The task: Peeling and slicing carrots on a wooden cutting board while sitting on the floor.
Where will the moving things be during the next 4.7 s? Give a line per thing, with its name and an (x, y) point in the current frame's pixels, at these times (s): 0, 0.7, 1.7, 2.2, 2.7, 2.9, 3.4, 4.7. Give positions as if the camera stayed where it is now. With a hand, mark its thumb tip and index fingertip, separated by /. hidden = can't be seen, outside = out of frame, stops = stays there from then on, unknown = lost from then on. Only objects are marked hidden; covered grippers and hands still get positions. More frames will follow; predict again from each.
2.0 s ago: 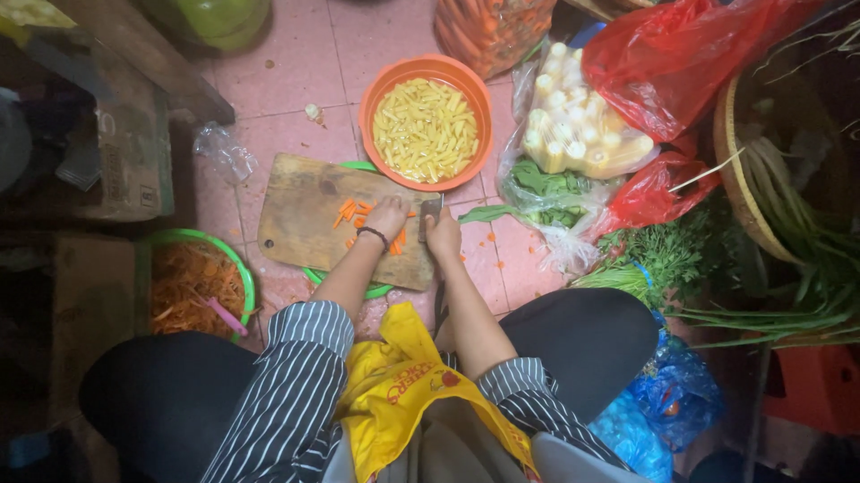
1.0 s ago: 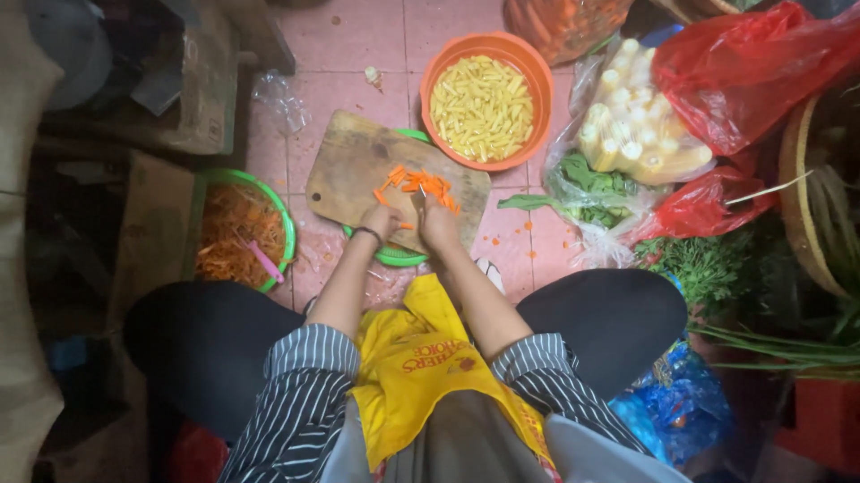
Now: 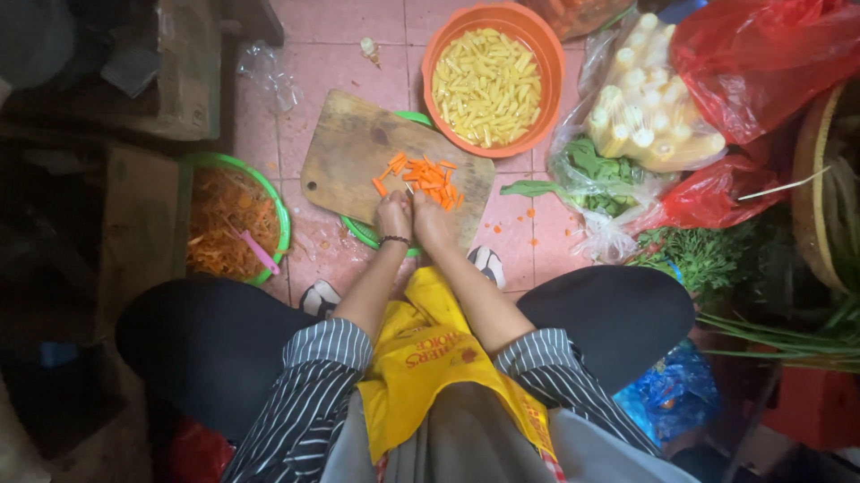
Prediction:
wooden cutting board: (396, 169) (396, 169) (396, 169) (402, 188) (365, 180) (363, 172) (376, 173) (402, 164)
metal crinkle cutter: (408, 193) (417, 196) (419, 192) (495, 205) (468, 210) (463, 211) (465, 204) (493, 174)
left hand: (404, 201)/(405, 200) (383, 193)/(383, 187) (370, 187)/(355, 183) (335, 209)/(326, 200) (311, 215)/(284, 195) (313, 199)/(293, 185) (325, 186)/(305, 175) (308, 174)/(307, 160)
right hand: (413, 208)/(420, 204) (421, 208)/(426, 206) (422, 202)/(430, 197) (501, 202)/(495, 197) (473, 205)/(469, 201) (469, 206)/(462, 207) (470, 198)/(463, 196) (502, 171)/(488, 162)

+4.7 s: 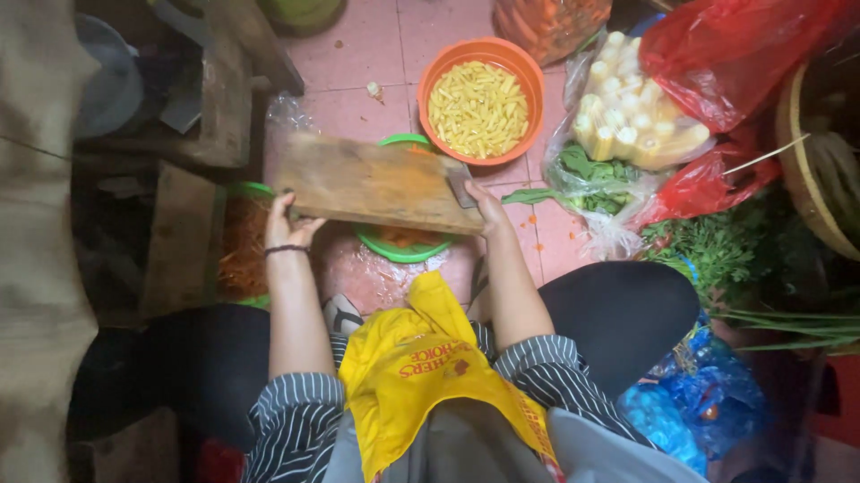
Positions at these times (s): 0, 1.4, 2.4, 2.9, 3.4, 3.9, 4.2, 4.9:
wooden cutting board: (379, 184) (389, 170) (388, 167) (392, 170) (395, 167) (399, 188) (404, 198) (400, 189)
metal crinkle cutter: (461, 185) (469, 188) (469, 189) (472, 192) (474, 189) (470, 200) (469, 203) (476, 177)
slender peeled carrot: hidden hidden hidden hidden (399, 213) (382, 241) (379, 161) (383, 237)
peeled carrot: hidden hidden hidden (415, 234) (410, 235) (388, 253) (398, 195) (406, 206)
thick peeled carrot: hidden hidden (423, 231) (423, 231) (425, 232) (399, 259) (406, 195) (399, 194)
left hand: (291, 194)/(294, 185) (392, 231)/(386, 223) (402, 256)/(391, 219) (399, 248)/(392, 220) (398, 236)/(377, 230) (351, 251)/(351, 245) (359, 205)/(369, 198) (371, 231)/(374, 205)
right hand: (467, 181)/(456, 175) (472, 186)/(465, 179) (473, 186)/(468, 177) (476, 188)/(470, 178) (478, 185)/(471, 177) (471, 200)/(467, 193) (470, 203)/(471, 196) (486, 184)/(506, 178)

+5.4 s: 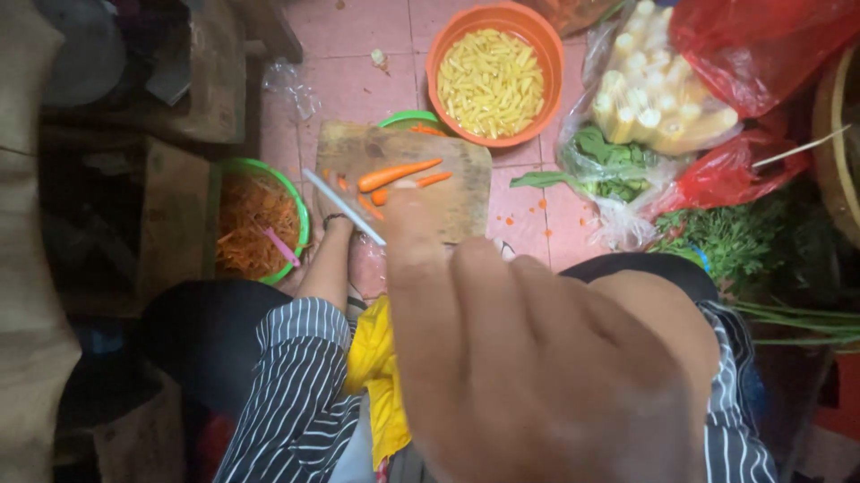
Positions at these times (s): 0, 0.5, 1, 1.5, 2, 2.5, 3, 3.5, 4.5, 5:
metal crinkle cutter: (347, 208) (464, 155) (451, 178) (450, 176) (451, 172) (458, 167) (464, 162) (463, 163) (445, 174) (435, 174)
slender peeled carrot: (381, 208) (382, 203) (398, 203) (398, 201) (404, 206) (424, 180) (417, 191) (413, 189) (420, 189) (423, 186)
left hand: (349, 181)/(338, 173) (413, 204)/(426, 186) (428, 203)/(438, 192) (434, 200)/(443, 189) (431, 203)/(438, 185) (408, 186)/(396, 170) (388, 212)/(386, 198) (385, 211)/(384, 197) (408, 207)/(407, 194) (412, 204)/(410, 191)
right hand: (456, 275)/(428, 205) (454, 168)/(477, 153) (460, 195)/(462, 188) (457, 193)/(458, 184) (455, 181)/(452, 175) (453, 221)/(463, 221) (473, 177)/(475, 169) (468, 171)/(467, 172) (443, 179)/(456, 182) (446, 189)/(444, 179)

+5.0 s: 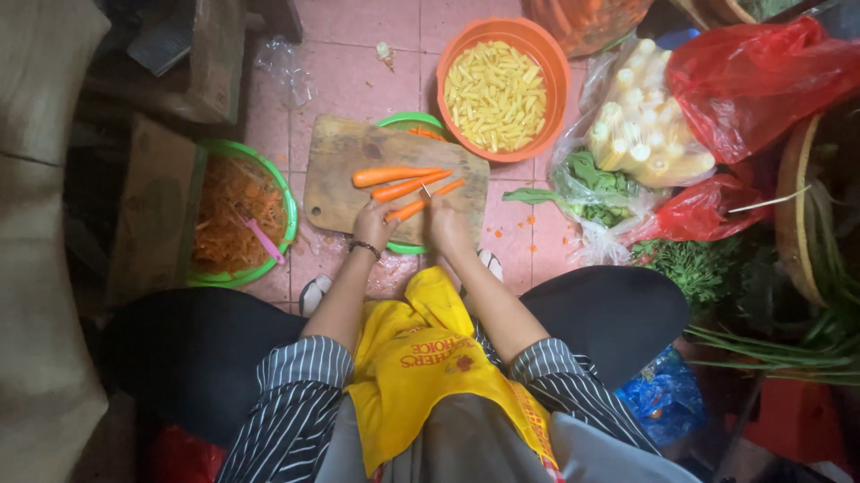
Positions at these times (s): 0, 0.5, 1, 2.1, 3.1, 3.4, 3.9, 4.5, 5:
metal crinkle cutter: (426, 195) (426, 189) (405, 203) (442, 179) (395, 216) (416, 198) (421, 196) (409, 195) (405, 197)
slender peeled carrot: (415, 207) (418, 202) (420, 199) (427, 194) (427, 194) (439, 181) (450, 171) stops
peeled carrot: (407, 186) (407, 186) (407, 186) (401, 185) (410, 183) (377, 189) (370, 228) (374, 220) (373, 230)
left hand: (398, 221)/(398, 208) (397, 218)/(399, 207) (398, 218)/(400, 200) (402, 218)/(405, 197) (377, 201)/(376, 188) (364, 192)/(354, 172) (394, 220)/(400, 205) stops
right hand: (436, 211)/(435, 200) (434, 205)/(433, 197) (416, 215)/(417, 210) (452, 195)/(451, 189) (405, 227)/(409, 220) (427, 213)/(427, 205) (433, 212)/(431, 202) (414, 209)/(415, 196) (413, 209)/(412, 205)

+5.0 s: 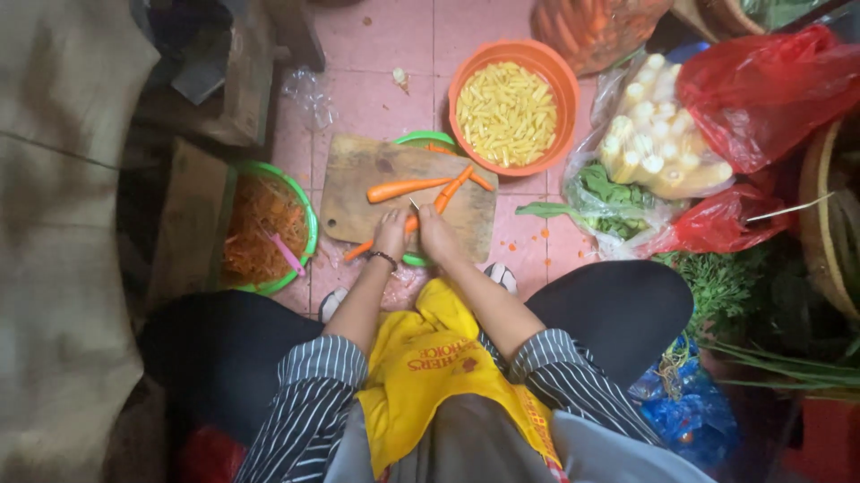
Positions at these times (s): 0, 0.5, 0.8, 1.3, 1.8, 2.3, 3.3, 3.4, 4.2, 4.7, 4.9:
metal crinkle cutter: (414, 207) (443, 211) (460, 213) (435, 195) (416, 199) (411, 205) (396, 210) (394, 211) (398, 218) (444, 229) (450, 220)
peeled carrot: (382, 237) (402, 213) (409, 216) (406, 219) (405, 218) (407, 216) (417, 205) (416, 206) (421, 219) (415, 216) (405, 220)
left hand: (406, 229)/(408, 213) (387, 229)/(384, 215) (385, 233)/(384, 222) (388, 232)/(387, 224) (392, 230)/(391, 220) (396, 228)/(395, 218) (393, 222)/(393, 213) (389, 220)/(391, 210) (393, 237)/(394, 218) (424, 222)/(428, 203) (423, 223)/(426, 210)
right hand: (421, 218)/(421, 214) (466, 287)/(456, 271) (455, 216)/(469, 219) (440, 207)/(443, 204) (422, 212)/(418, 201) (419, 213)/(420, 207) (405, 219)/(406, 212) (400, 219)/(402, 211) (403, 222)/(406, 224) (440, 234)/(457, 238) (464, 230)/(465, 228)

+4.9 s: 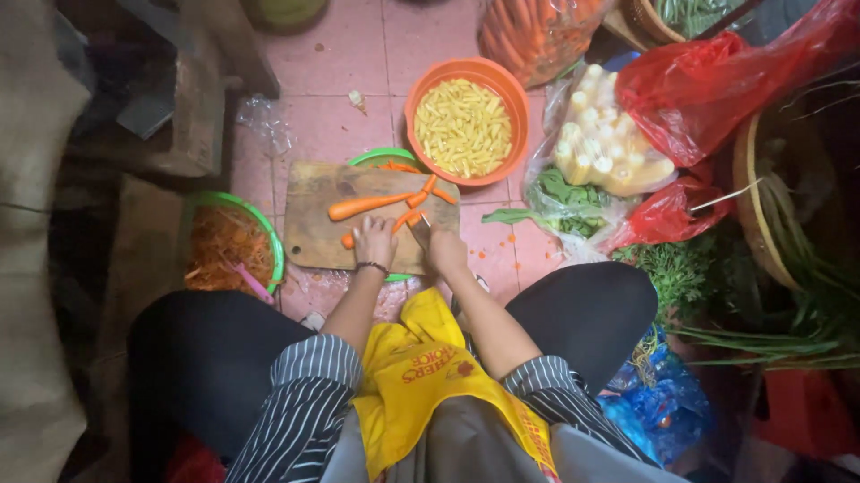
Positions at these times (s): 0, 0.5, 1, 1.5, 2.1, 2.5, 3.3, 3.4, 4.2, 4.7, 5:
metal crinkle cutter: (421, 229) (402, 211) (402, 210) (358, 242) (365, 240) (383, 220) (359, 256) (385, 235) (407, 227) stops
peeled carrot: (376, 233) (361, 230) (367, 229) (374, 227) (377, 223) (400, 206) stops
thick peeled carrot: (365, 205) (365, 205) (384, 205) (370, 205) (367, 211) (323, 207) (316, 220) (321, 244) (364, 254) stops
left hand: (395, 235)/(396, 222) (395, 232)/(398, 218) (372, 218)/(367, 201) (346, 218)/(336, 198) (349, 233)/(343, 221) (312, 203)/(299, 191) (324, 214)/(315, 205) (345, 220)/(336, 209) (398, 249)/(393, 237) stops
right hand: (435, 238)/(436, 235) (413, 224)/(410, 213) (415, 209)/(400, 212) (367, 250)/(374, 248) (380, 242)/(378, 235) (395, 229)/(399, 221) (372, 262)/(371, 258) (389, 242)/(395, 241) (409, 235)/(415, 238) (411, 239)/(412, 234) (406, 241)/(412, 231)

